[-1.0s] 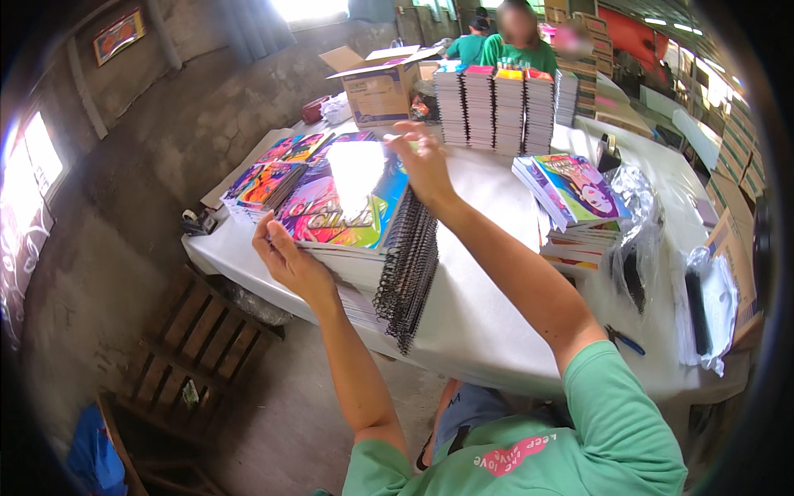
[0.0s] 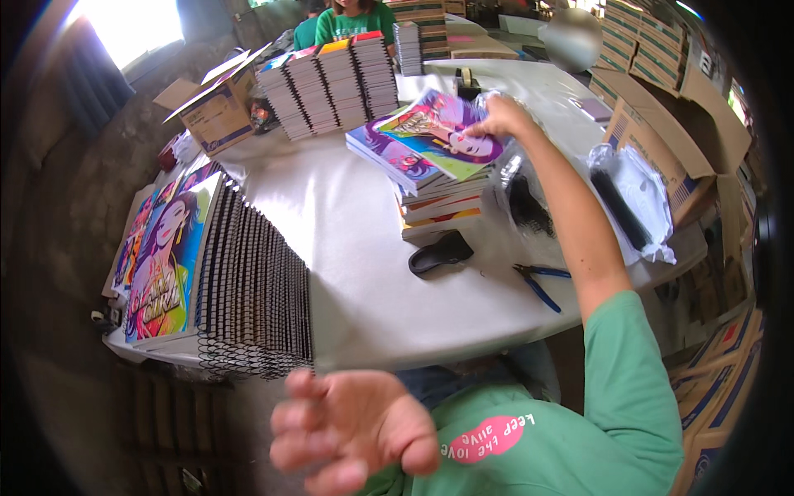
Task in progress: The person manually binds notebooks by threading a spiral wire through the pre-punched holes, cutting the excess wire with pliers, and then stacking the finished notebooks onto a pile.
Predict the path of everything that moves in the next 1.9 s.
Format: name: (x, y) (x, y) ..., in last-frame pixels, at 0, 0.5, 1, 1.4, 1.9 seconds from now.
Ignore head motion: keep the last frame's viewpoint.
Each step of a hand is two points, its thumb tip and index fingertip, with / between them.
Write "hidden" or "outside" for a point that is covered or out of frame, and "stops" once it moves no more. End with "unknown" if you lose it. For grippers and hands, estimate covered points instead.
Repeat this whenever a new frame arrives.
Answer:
unbound notebook with purple illustrated cover: (444, 134) (403, 309) (425, 317) stops
left hand: (424, 473)/(329, 481) (482, 296)/(484, 267) (463, 309)/(466, 293) (503, 297)/(475, 290) (502, 298)/(488, 282)
right hand: (466, 137)/(488, 110) (493, 307)/(492, 288) (600, 199)/(607, 187) (626, 165)/(613, 142) (528, 279)/(519, 270)

